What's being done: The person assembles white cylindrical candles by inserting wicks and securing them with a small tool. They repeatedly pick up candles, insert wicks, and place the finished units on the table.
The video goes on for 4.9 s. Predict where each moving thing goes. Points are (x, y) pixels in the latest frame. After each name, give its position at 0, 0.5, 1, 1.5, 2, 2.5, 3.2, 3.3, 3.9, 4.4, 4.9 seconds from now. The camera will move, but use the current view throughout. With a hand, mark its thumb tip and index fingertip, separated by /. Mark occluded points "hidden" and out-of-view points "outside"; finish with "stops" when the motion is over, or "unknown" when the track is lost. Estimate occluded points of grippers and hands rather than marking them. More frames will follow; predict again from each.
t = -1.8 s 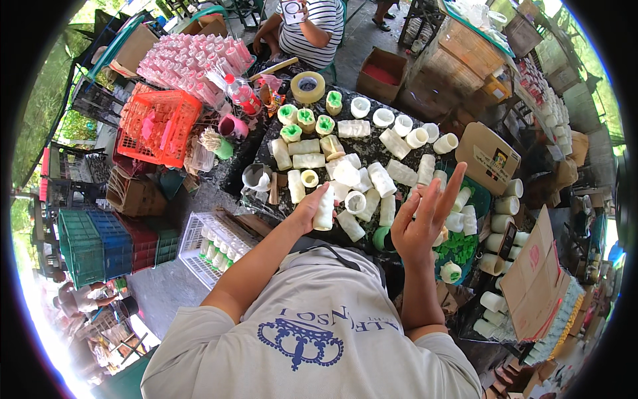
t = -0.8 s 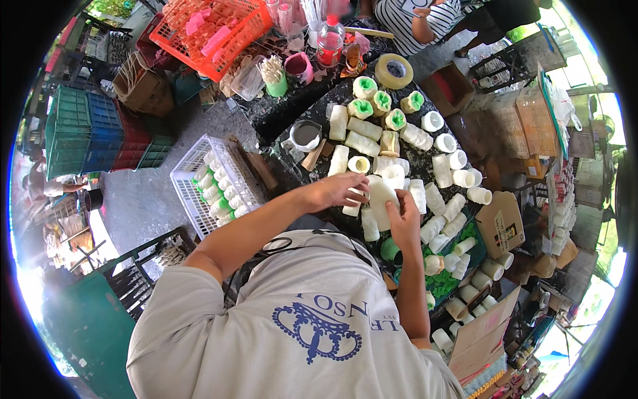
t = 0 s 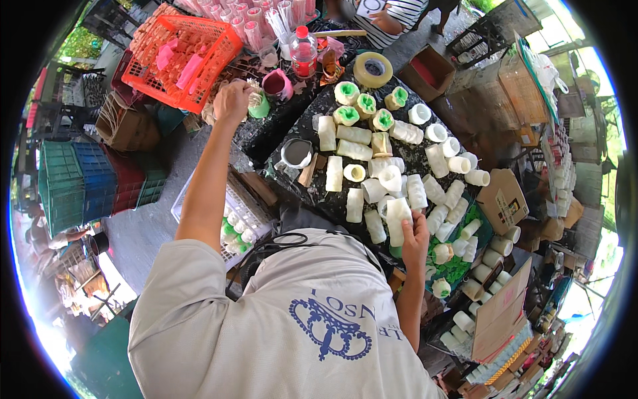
white ribbed cylindrical candle mold: (399, 221) (399, 223) (402, 218) (403, 222) (400, 217) (400, 218) (398, 221) (398, 221) (397, 220) (399, 224) (414, 229)
bundle of waxed wicks: hidden hidden hidden hidden hidden hidden (249, 94) (250, 93) (246, 69) (255, 41) (398, 246)
left hand: (251, 88)/(247, 88) (197, 76)/(198, 79) (251, 83)/(246, 84) (255, 94)/(251, 92) (255, 79)/(253, 72) (250, 78)/(248, 75) (256, 84)/(257, 82) (256, 82)/(256, 81) (242, 52)/(244, 52) (258, 34)/(264, 43) (434, 219)/(429, 221)
right hand: (404, 220)/(406, 212) (406, 222)/(406, 214) (410, 217)/(410, 209) (410, 221)/(411, 212) (407, 215)/(406, 207) (407, 216)/(407, 208) (406, 219)/(406, 210) (406, 220)/(406, 210) (405, 219)/(404, 211) (410, 224)/(406, 215) (416, 236)/(418, 228)

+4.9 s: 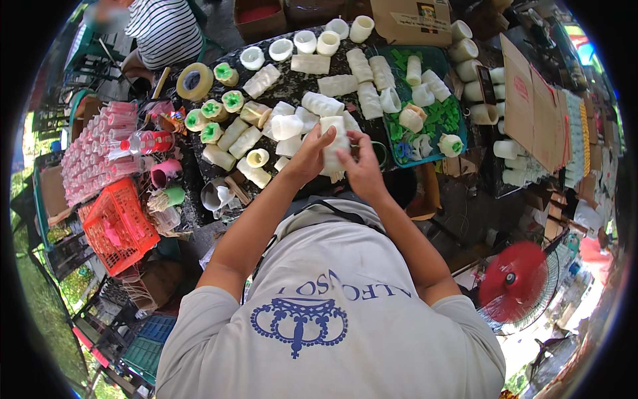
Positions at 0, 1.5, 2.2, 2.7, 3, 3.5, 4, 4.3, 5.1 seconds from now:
white ribbed cylindrical candle mold: (334, 145) (308, 141) (318, 145) (320, 150) (320, 152) (322, 164) (324, 159) (324, 163) (327, 140)
bundle of waxed wicks: (336, 175) (307, 176) hidden hidden hidden hidden hidden hidden hidden
single waxed wick: hidden (380, 148) (356, 141) (347, 150) (350, 155) (345, 149) (341, 142) (341, 143) (299, 92)
left hand: (330, 122)/(343, 120) (323, 135)/(320, 123) (329, 155)/(324, 131) (334, 167)/(325, 133) (327, 163)/(327, 139) (334, 183)/(334, 144) (341, 186)/(330, 139) (342, 184)/(335, 141) (287, 110)/(326, 115)
right hand: (344, 146)/(342, 137) (380, 141)/(375, 136) (367, 145)/(362, 138) (360, 161)/(358, 150) (355, 162)/(359, 158) (352, 171)/(355, 166) (353, 166)/(353, 158) (348, 174)/(351, 166) (325, 188)/(341, 142)

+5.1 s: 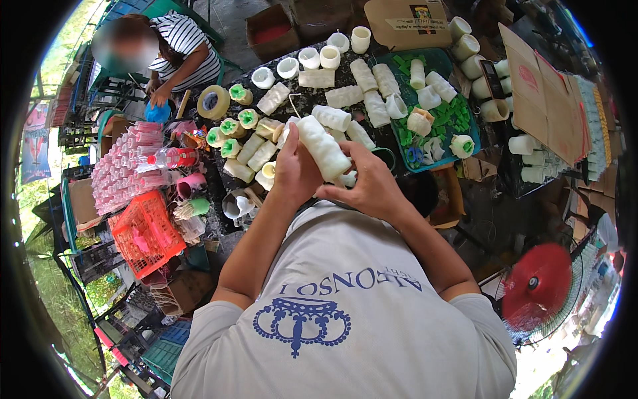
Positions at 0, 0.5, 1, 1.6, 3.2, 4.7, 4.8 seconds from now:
white ribbed cylindrical candle mold: (324, 148) (334, 134) (309, 136) (329, 141) (289, 133) (360, 105) (357, 106)
bundle of waxed wicks: hidden (310, 184) (320, 183) hidden (270, 130) (309, 180) (305, 180)
single waxed wick: (295, 107) (313, 107) (316, 109) (319, 111) hidden hidden hidden
left hand: (288, 123)/(323, 125) (307, 124)/(313, 125) (296, 122)/(316, 125) (300, 118)/(325, 123) (278, 124)/(274, 115) (301, 158)/(307, 155) (301, 157)/(306, 154)
right hand: (322, 191)/(337, 148) (336, 154)/(348, 152) (316, 152)/(341, 148) (331, 159)/(334, 153) (333, 159)/(336, 155) (364, 113)/(364, 98) (362, 113)/(363, 98)

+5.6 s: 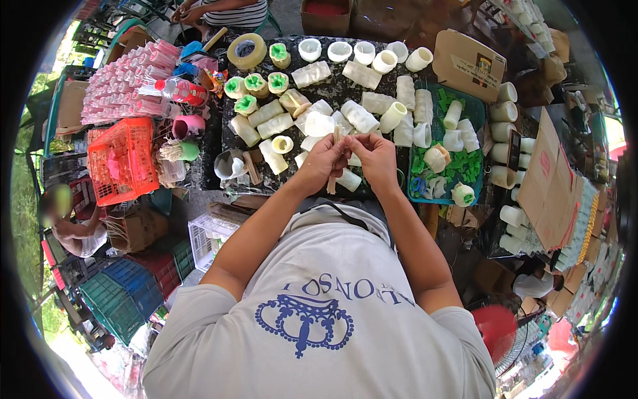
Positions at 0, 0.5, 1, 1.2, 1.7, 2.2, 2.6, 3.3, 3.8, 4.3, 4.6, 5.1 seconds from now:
white ribbed cylindrical candle mold: (348, 180) (337, 173) (324, 164) (317, 159) (323, 160) (329, 154) (317, 161) (331, 161) (331, 171) (338, 168) (339, 179) (339, 177)
bundle of waxed wicks: (334, 160) (285, 159) (310, 157) (302, 147) (305, 162) (311, 166) (302, 161) (312, 166) (316, 176) (322, 172) (319, 183) (321, 189)
single waxed wick: hidden (380, 184) (364, 169) (353, 159) (344, 155) (353, 170) (359, 182) (382, 156) (350, 174) (371, 169) (359, 181) hidden
left hand: (342, 137)/(347, 144) (294, 132)/(295, 136) (328, 149)/(333, 147) (324, 152)/(329, 140) (322, 162)/(329, 141) (322, 162)/(331, 141) (338, 182)/(329, 159) (345, 171)/(344, 165) (343, 176)/(344, 167) (347, 184)/(345, 151) (337, 179)/(348, 160) (325, 182)/(346, 162)
right hand: (350, 136)/(351, 139) (346, 180)/(348, 181) (323, 177)/(338, 180) (350, 161)/(355, 161) (350, 163)/(350, 158) (347, 161)/(349, 162) (389, 130)/(383, 133) (430, 143)/(441, 125) (356, 178)/(362, 171) (373, 173)/(376, 170) (370, 183)/(373, 182) (363, 185)/(367, 186)

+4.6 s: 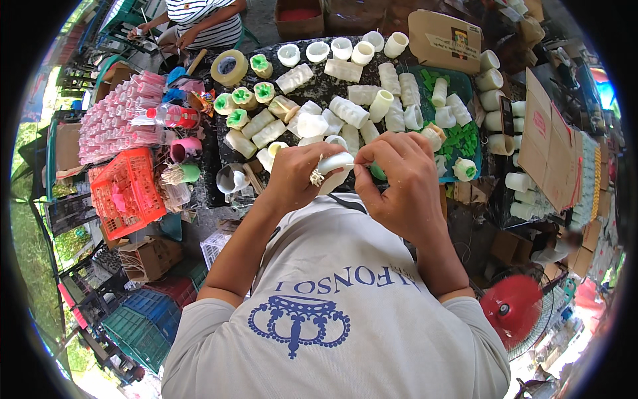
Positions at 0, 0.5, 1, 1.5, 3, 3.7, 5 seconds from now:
white ribbed cylindrical candle mold: (336, 170) (336, 168) (337, 168) (333, 168) (333, 164) (310, 163) (309, 148)
bundle of waxed wicks: (317, 178) (321, 183) (327, 184) (326, 183) (323, 183) (291, 135) hidden
single waxed wick: (353, 166) hidden hidden hidden hidden (415, 151) (496, 151)
left hand: (335, 170)/(341, 150) (324, 176)/(340, 152) (326, 178)/(343, 150) (334, 180)/(343, 149) (342, 186)/(344, 142) (309, 137)/(314, 133) (289, 113)/(311, 113)
right hand: (364, 166)/(367, 164) (358, 170)/(362, 169) (356, 171)/(361, 169) (351, 171)/(353, 165) (352, 171)/(355, 166) (412, 153)/(411, 154) (494, 150)/(489, 144)

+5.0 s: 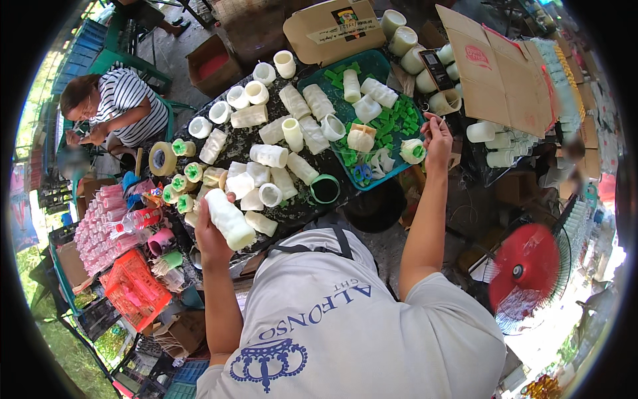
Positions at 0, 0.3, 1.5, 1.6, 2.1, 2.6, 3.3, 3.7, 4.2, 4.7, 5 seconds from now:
white ribbed cylindrical candle mold: (229, 219) (239, 216) (249, 171) (233, 169) (215, 194) (231, 217) (257, 265) (275, 255) (254, 250) (225, 218) (219, 212)
bundle of waxed wicks: hidden hidden hidden hidden (179, 177) (197, 197) (262, 235) (282, 223) (260, 237) (240, 249) (250, 238)
single waxed wick: (435, 118) (393, 119) (431, 202) (432, 207) (445, 191) (241, 205) (209, 204) (204, 166) (228, 215) (292, 168) (258, 249)
left hand: (200, 200)/(217, 189) (212, 185)/(239, 178) (218, 132)/(240, 128) (200, 135)/(220, 128) (179, 162)/(202, 158) (202, 184)/(221, 181) (270, 240)/(276, 234) (285, 222)/(287, 219) (260, 217)/(273, 203) (184, 206)/(216, 188) (198, 202)/(209, 192)
right hand: (432, 117)/(424, 114) (386, 120)/(373, 121) (442, 179)/(440, 180) (441, 186)/(439, 185) (447, 166)/(439, 168) (235, 197)/(219, 191) (205, 242)/(205, 236) (189, 173)/(191, 169) (216, 231)/(219, 220) (263, 178)/(265, 177) (246, 243)/(245, 240)

